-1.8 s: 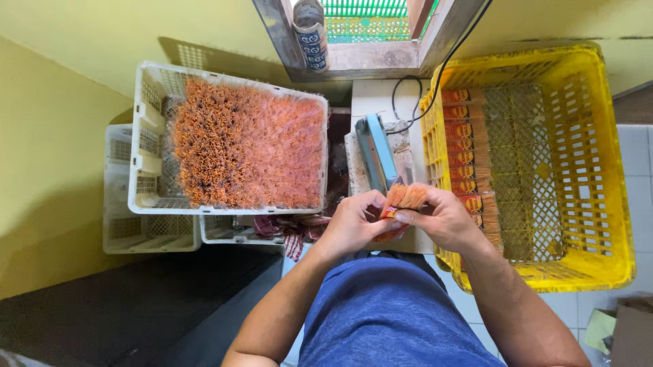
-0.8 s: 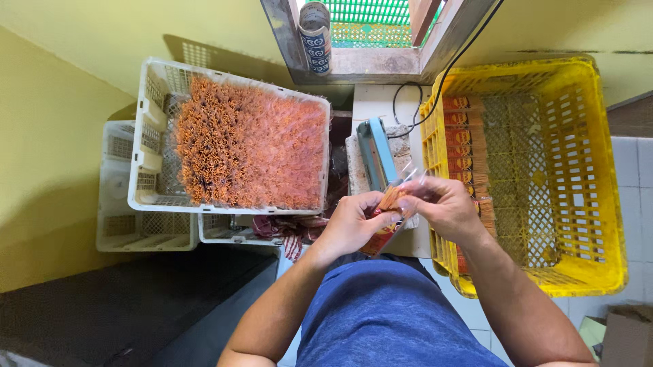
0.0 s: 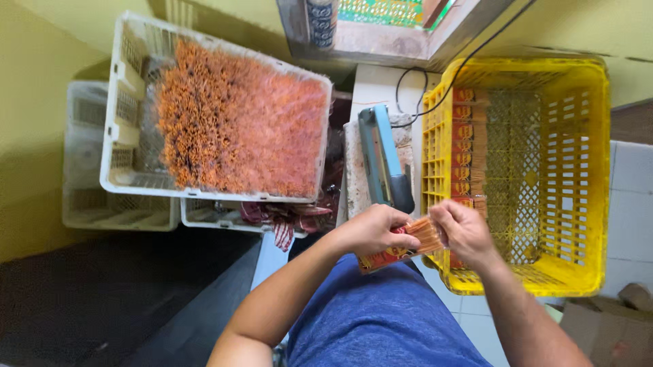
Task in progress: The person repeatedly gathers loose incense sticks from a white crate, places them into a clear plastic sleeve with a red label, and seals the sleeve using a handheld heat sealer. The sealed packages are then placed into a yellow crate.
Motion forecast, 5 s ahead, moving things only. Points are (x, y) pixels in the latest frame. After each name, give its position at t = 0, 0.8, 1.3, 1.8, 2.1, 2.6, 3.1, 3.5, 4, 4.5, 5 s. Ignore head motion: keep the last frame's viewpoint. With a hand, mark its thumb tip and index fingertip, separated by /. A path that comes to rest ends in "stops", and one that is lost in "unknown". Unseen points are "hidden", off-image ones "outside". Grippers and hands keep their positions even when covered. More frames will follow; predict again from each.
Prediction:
red-labeled incense packet: (402, 246) (372, 173) (367, 170) (355, 165) (355, 159) (355, 159) (355, 159) (357, 170) (348, 162) (423, 197) (478, 172)
red-labeled incense packet: hidden hidden hidden hidden hidden (163, 55) (290, 136) (305, 180) (294, 164) (365, 183) (383, 201)
blue heat sealer: (385, 160) (385, 160) (377, 141) (377, 144) (377, 140) (378, 142) (375, 143) (374, 138) (388, 132) (389, 142) (389, 142)
left hand: (412, 246)/(407, 236) (359, 169)/(340, 158) (356, 168)/(338, 158) (341, 167)/(327, 150) (166, 72)/(167, 65) (158, 46)/(153, 44) (330, 111)/(322, 111) (361, 173)/(353, 161) (354, 163)/(345, 158) (423, 197)/(415, 188) (463, 178)/(450, 165)
right hand: (437, 212)/(430, 224) (404, 161)/(401, 159) (377, 175)/(408, 145) (380, 178)/(397, 150) (382, 170)/(395, 145) (381, 169)/(394, 145) (375, 170)/(393, 143) (378, 173)/(390, 150) (389, 164)/(409, 141) (470, 178)/(460, 158) (504, 177)/(501, 170)

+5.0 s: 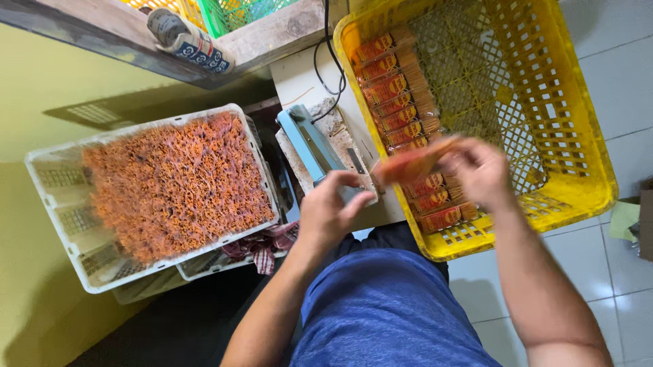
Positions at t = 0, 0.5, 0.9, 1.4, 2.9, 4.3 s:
red-labeled incense packet: (416, 162) (434, 164) stops
red-labeled incense packet: (298, 246) (324, 256) (343, 240) (319, 237) (328, 270) (339, 190)
left hand: (368, 198)/(354, 187) (323, 203)/(312, 216) (336, 244)/(324, 219) (308, 249)/(304, 235) (312, 294)/(314, 276) (319, 198)/(299, 191)
right hand: (445, 160)/(442, 152) (435, 146)/(451, 136) (333, 252)/(327, 232) (322, 245)/(320, 237) (341, 220)/(344, 226) (367, 170)/(364, 170)

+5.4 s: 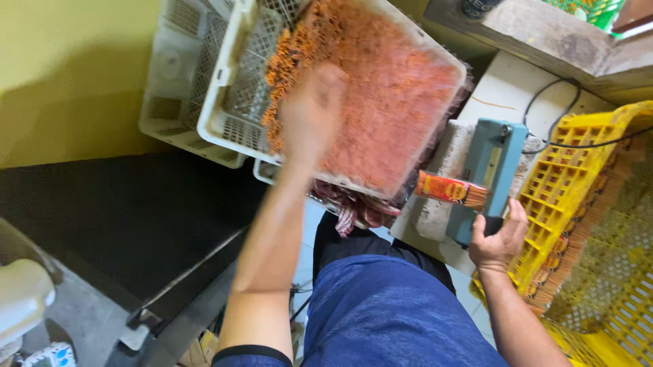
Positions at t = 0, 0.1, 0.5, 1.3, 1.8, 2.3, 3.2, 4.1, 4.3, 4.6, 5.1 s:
red-labeled incense packet: (451, 191) (451, 191) (451, 191) (451, 195) (437, 188) (479, 235) (573, 230) (573, 242) stops
red-labeled incense packet: hidden hidden (284, 33) (385, 182) (396, 178) (435, 236) hidden (514, 350) (473, 333) (475, 341) (480, 339)
blue heat sealer: (492, 183) (492, 184) (487, 184) (482, 182) (492, 174) (484, 196) stops
left hand: (334, 93)/(334, 86) (276, 43)/(280, 27) (288, 38)/(288, 37) (466, 190)/(454, 172) (459, 196)/(450, 187) (508, 254)/(492, 243) (555, 266)/(534, 269) (525, 351)/(528, 330) (481, 334)/(481, 320) (484, 354)/(491, 333) (493, 354)/(492, 330)
right hand: (479, 219)/(514, 200) (481, 218)/(514, 200) (479, 218)/(509, 201) (466, 218)/(504, 202) (474, 216)/(518, 201) (568, 243)/(538, 226) (612, 245)/(606, 243) (502, 340)/(497, 319) (481, 342)/(480, 316) (487, 344)/(485, 319) (520, 344)/(519, 321)

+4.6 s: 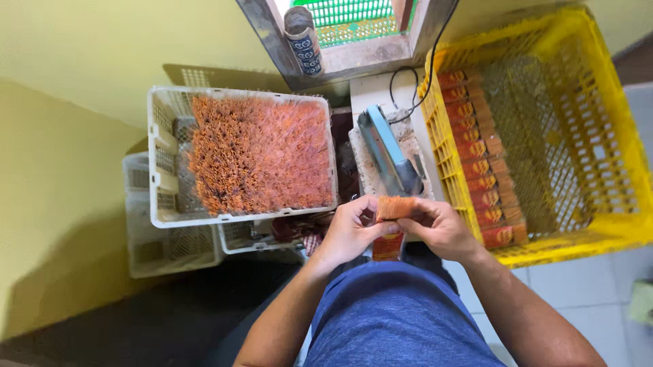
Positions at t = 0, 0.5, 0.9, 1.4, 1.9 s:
red-labeled incense packet: (391, 225) (390, 221) (409, 230) (408, 234) (382, 179)
left hand: (395, 227)/(393, 211) (403, 224)/(399, 211) (422, 237)/(421, 226) (402, 241)/(396, 235) (370, 182)/(350, 175)
right hand: (402, 224)/(394, 209) (410, 204)/(402, 190) (422, 186)/(419, 204) (435, 202)/(438, 216) (415, 163)/(409, 161)

